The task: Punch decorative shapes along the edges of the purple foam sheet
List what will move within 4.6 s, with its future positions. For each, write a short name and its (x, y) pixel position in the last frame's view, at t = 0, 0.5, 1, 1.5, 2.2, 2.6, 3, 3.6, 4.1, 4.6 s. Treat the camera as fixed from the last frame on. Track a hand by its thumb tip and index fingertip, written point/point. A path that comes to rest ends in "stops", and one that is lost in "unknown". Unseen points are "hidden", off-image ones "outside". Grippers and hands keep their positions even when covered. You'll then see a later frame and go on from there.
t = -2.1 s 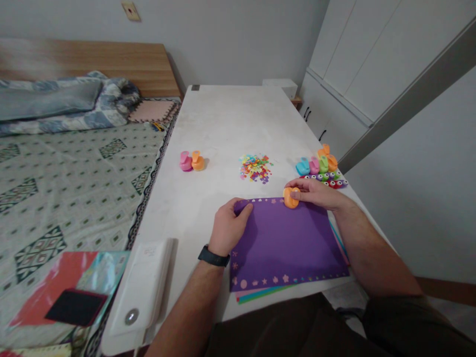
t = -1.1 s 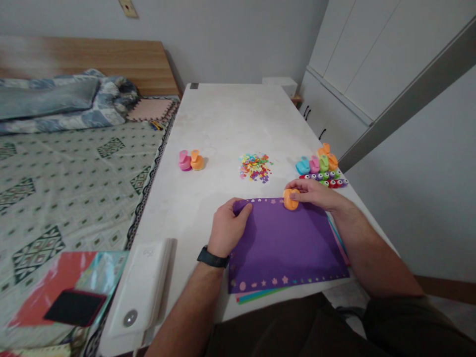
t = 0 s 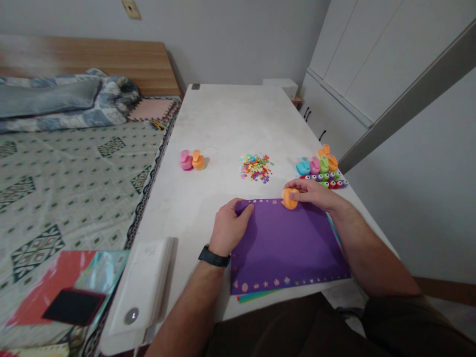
orange craft punch: (290, 198) (292, 181) (279, 167) (276, 171) (280, 169) (283, 164) (282, 167) (283, 166) (277, 169) (275, 170)
right hand: (289, 195)/(285, 190) (295, 174)/(292, 173) (277, 165)/(278, 160) (272, 171)/(275, 163) (277, 173)/(279, 162) (284, 161)/(283, 158) (289, 156)/(280, 166) (285, 157)/(277, 170) (279, 156)/(271, 171) (279, 155)/(274, 169)

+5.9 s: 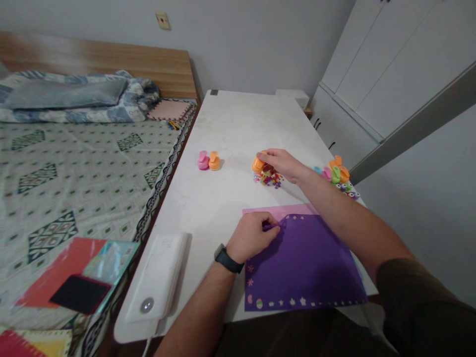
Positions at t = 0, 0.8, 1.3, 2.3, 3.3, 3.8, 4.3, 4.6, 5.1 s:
purple foam sheet: (301, 261) (293, 266) (298, 263) (304, 265) (304, 263) (297, 252) (296, 255) stops
orange craft punch: (259, 164) (226, 162) stops
orange craft punch: (336, 163) (336, 163) (336, 163) (336, 163) (336, 163) (336, 163) (336, 163) (336, 163) (327, 172)
left hand: (278, 228)/(278, 230) (275, 226)/(275, 229) (274, 221)/(273, 224) (288, 244)/(288, 244) (285, 234)/(284, 235) (269, 210)/(266, 214) (269, 210)/(268, 201) (272, 212)/(271, 215) (273, 214)/(272, 217)
right hand: (255, 155)/(258, 161) (220, 154)/(225, 161) (236, 150)/(239, 154) (299, 203)/(293, 204) (294, 180)/(292, 183) (307, 207)/(304, 208) (307, 212)/(304, 214) (305, 197)/(303, 199) unknown

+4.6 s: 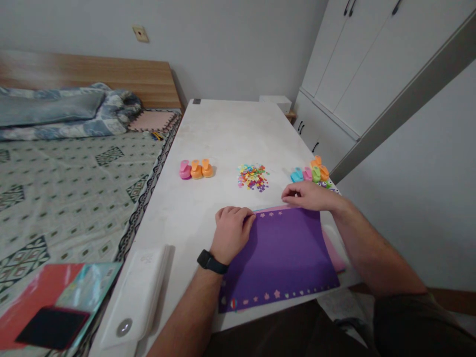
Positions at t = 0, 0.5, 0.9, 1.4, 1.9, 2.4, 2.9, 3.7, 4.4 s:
orange craft punch: (316, 163) (307, 173) (299, 182) (286, 197) (285, 207) (286, 208) stops

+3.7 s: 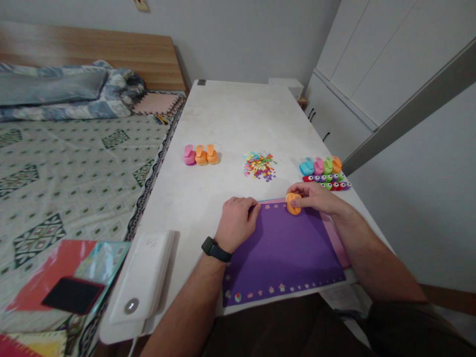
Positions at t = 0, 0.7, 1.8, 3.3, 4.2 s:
orange craft punch: (293, 203) (292, 202) (292, 196) (288, 197) (280, 196)
left hand: (259, 207)/(258, 211) (259, 207)/(258, 211) (260, 208)/(260, 213) (274, 211)/(267, 198) (281, 199)/(281, 195)
right hand: (291, 205)/(288, 197) (289, 204)/(287, 197) (291, 191)/(285, 191) (285, 194)/(282, 193) (287, 196)/(283, 187)

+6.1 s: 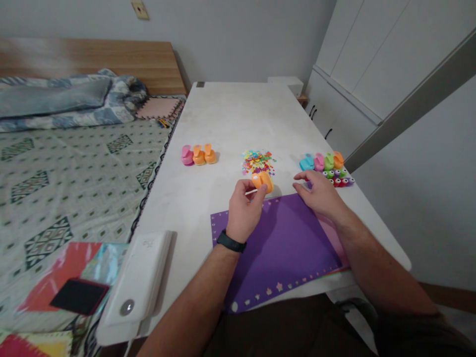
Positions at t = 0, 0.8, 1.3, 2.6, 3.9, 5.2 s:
orange craft punch: (263, 182) (266, 187) (268, 189) (274, 190) (276, 161) (274, 166)
left hand: (266, 184)/(259, 184) (260, 180)/(266, 185) (262, 181)/(269, 186) (271, 187)/(271, 183) (259, 189)/(252, 180) (261, 192)/(253, 181)
right hand: (294, 185)/(294, 180) (286, 185)/(279, 180) (286, 186)/(278, 183) (285, 185)/(275, 188) (277, 148)/(277, 161) (274, 151)/(276, 166)

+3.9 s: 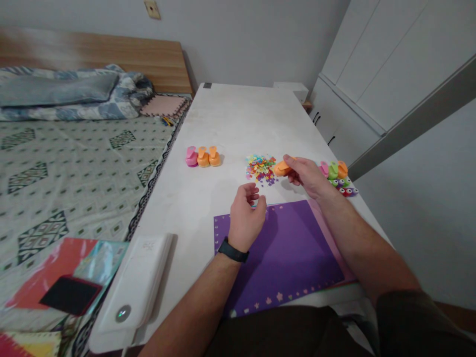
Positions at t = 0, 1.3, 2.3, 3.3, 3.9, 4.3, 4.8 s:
right hand: (284, 156)/(283, 168) (281, 159)/(282, 173) (282, 157)/(283, 172) (288, 152)/(285, 168) (288, 151)/(283, 168) (285, 154)/(282, 170) (274, 172)/(280, 161)

